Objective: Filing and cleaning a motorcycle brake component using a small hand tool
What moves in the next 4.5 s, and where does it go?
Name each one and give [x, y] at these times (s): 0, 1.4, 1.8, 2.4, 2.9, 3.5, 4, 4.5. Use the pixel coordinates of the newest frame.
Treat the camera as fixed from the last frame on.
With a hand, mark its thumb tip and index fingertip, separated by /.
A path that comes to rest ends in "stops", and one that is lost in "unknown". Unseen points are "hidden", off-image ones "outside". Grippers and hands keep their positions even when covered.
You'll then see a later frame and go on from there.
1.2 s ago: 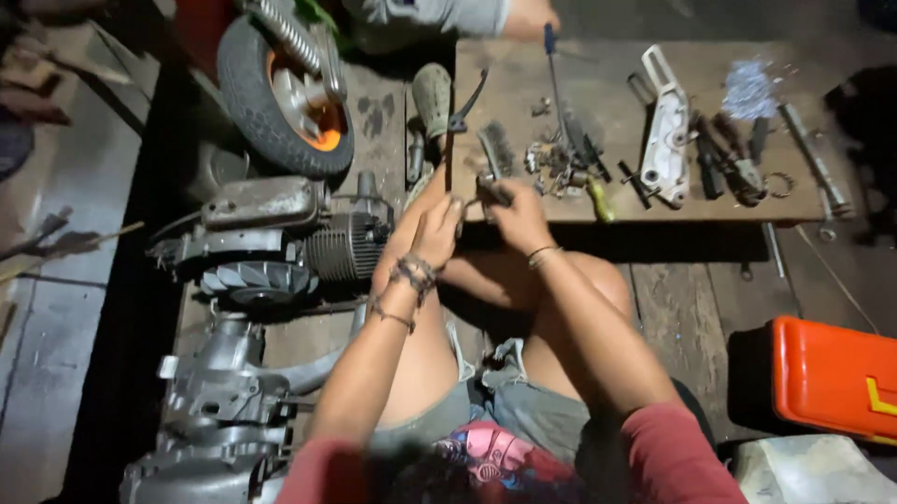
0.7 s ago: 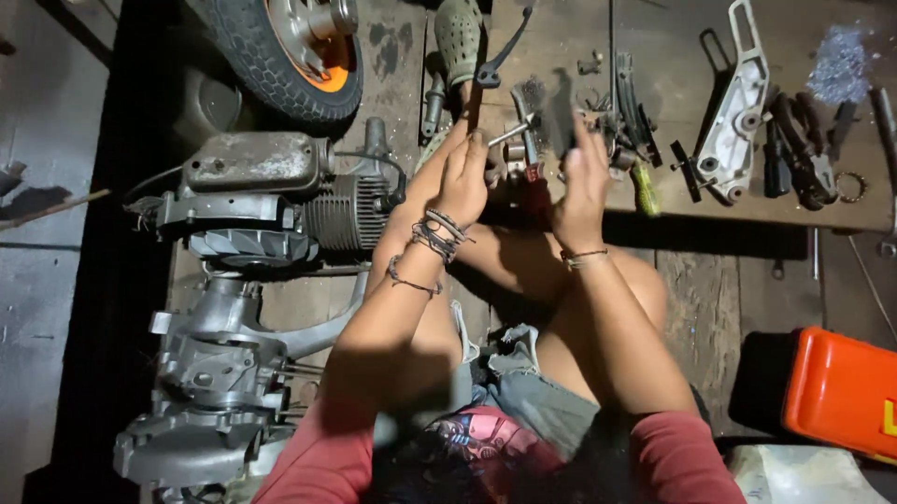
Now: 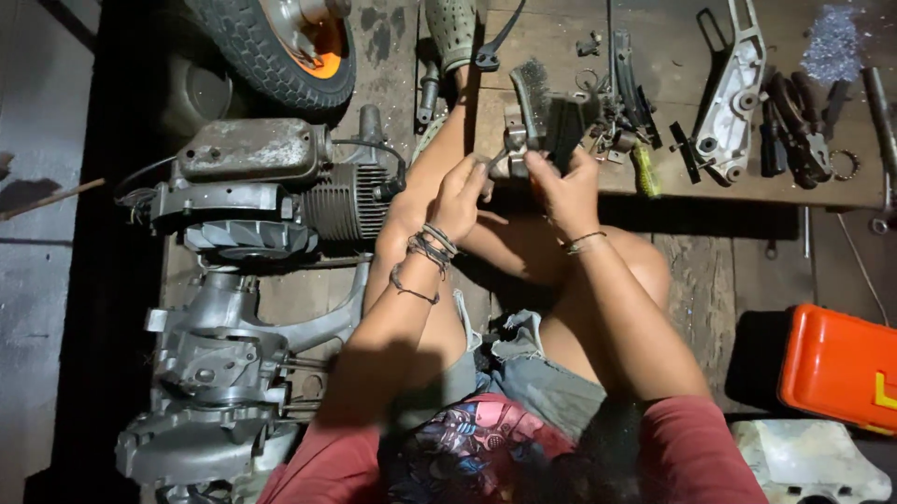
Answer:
small metal brake cam pin: [495, 161] [494, 162] [496, 167] [501, 174] [501, 166] [504, 167] [477, 156] [482, 175]
dark folded sandpaper strip: [563, 130] [534, 159] [527, 163] [529, 166] [530, 165] [533, 148] [512, 136] [489, 158]
left hand: [482, 165]/[494, 175] [472, 192]/[482, 178] [476, 190]/[486, 166] [481, 187]/[497, 171] [478, 191]/[489, 179] [498, 187]/[500, 186] [475, 177]/[489, 162] [488, 179]/[479, 199]
right hand: [529, 154]/[541, 149] [487, 177]/[501, 148] [490, 180]/[504, 152] [488, 182]/[504, 157] [495, 175]/[499, 156] [501, 166]/[503, 161] [534, 159]/[525, 149] [526, 179]/[509, 152]

